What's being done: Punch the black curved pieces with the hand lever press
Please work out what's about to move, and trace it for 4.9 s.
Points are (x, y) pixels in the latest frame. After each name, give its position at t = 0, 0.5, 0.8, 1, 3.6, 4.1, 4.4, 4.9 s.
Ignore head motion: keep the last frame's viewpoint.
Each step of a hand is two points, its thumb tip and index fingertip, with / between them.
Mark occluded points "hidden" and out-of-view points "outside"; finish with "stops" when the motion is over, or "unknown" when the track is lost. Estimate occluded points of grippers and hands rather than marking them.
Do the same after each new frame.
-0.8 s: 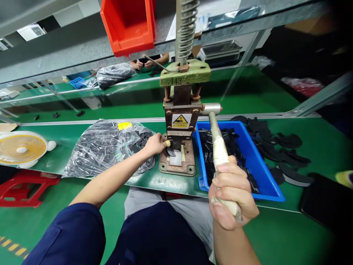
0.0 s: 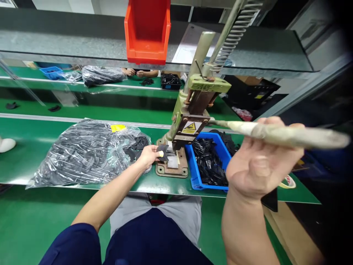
tape-wrapped press lever: (270, 132) (278, 123) stops
black curved piece: (163, 152) (164, 166) (171, 178) (172, 183) (93, 113) stops
left hand: (168, 154)/(162, 150) (163, 168)/(163, 165) (165, 175)/(171, 178) (164, 177)/(170, 182) (132, 126)/(133, 123) (180, 190)/(183, 189) (180, 190)/(181, 188) (172, 183)/(175, 182)
right hand: (251, 158)/(279, 134) (171, 166)/(169, 175) (170, 180)/(168, 186) (170, 182)/(170, 190) unknown

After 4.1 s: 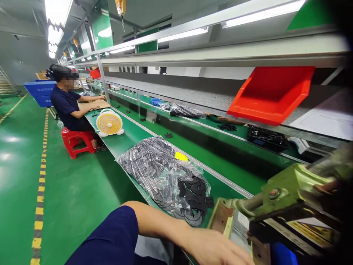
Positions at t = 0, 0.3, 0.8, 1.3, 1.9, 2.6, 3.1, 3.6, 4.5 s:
small black plastic strip: hidden hidden outside outside outside (237, 222) (240, 226) (238, 226) hidden
left hand: outside outside outside outside (223, 260)/(229, 264) (232, 220)/(234, 223) (227, 222)/(238, 230) (223, 219)/(236, 227) (209, 199)/(206, 194)

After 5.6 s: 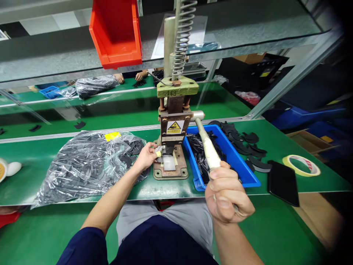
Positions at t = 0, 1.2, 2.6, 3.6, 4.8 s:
black curved piece: hidden hidden hidden (151, 158) (163, 157)
left hand: (163, 154)/(158, 148) (162, 156)/(159, 152) (135, 164)/(139, 161) (149, 159)/(152, 155) (164, 154)/(163, 150)

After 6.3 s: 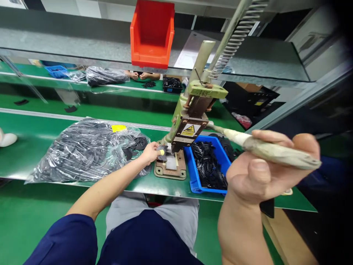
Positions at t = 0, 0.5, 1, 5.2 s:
tape-wrapped press lever: (259, 146) (244, 129) stops
black curved piece: (162, 155) (160, 164) (169, 188) (101, 113)
left hand: (165, 154)/(160, 149) (160, 166)/(163, 161) (164, 184)/(173, 189) (150, 166)/(155, 160)
right hand: (253, 161)/(301, 142) (166, 168)/(162, 174) (165, 187)/(164, 193) unknown

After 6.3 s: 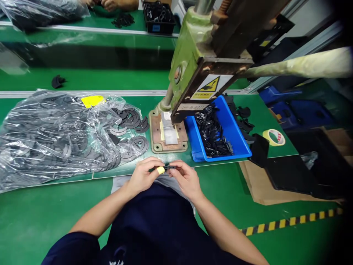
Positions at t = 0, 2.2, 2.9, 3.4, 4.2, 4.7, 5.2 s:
tape-wrapped press lever: (303, 66) hidden (234, 126) stops
black curved piece: hidden hidden (132, 117) (143, 115) (160, 129) stops
small black plastic strip: (168, 167) (177, 127) (181, 129) hidden hidden hidden hidden
left hand: (163, 168)/(166, 169) (161, 131)/(168, 130) (130, 127)/(132, 126) (148, 120)/(142, 120) (169, 125)/(161, 126) unknown

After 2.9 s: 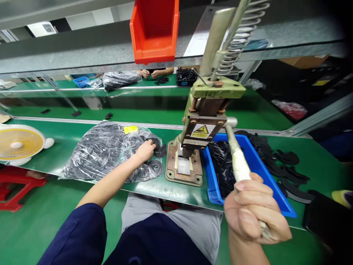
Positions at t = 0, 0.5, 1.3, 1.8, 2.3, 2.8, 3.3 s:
black curved piece: (155, 143) (163, 143) (176, 157) (175, 157) (175, 157) (177, 152) (176, 156)
left hand: (151, 150)/(153, 150) (165, 147)/(161, 146) (183, 155)/(176, 154) unknown
right hand: (241, 206)/(242, 215) (239, 205)/(242, 215) (239, 204)/(243, 214) (243, 208)/(245, 217) (243, 210)/(248, 220) (242, 208)/(246, 219) (238, 207)/(250, 219)

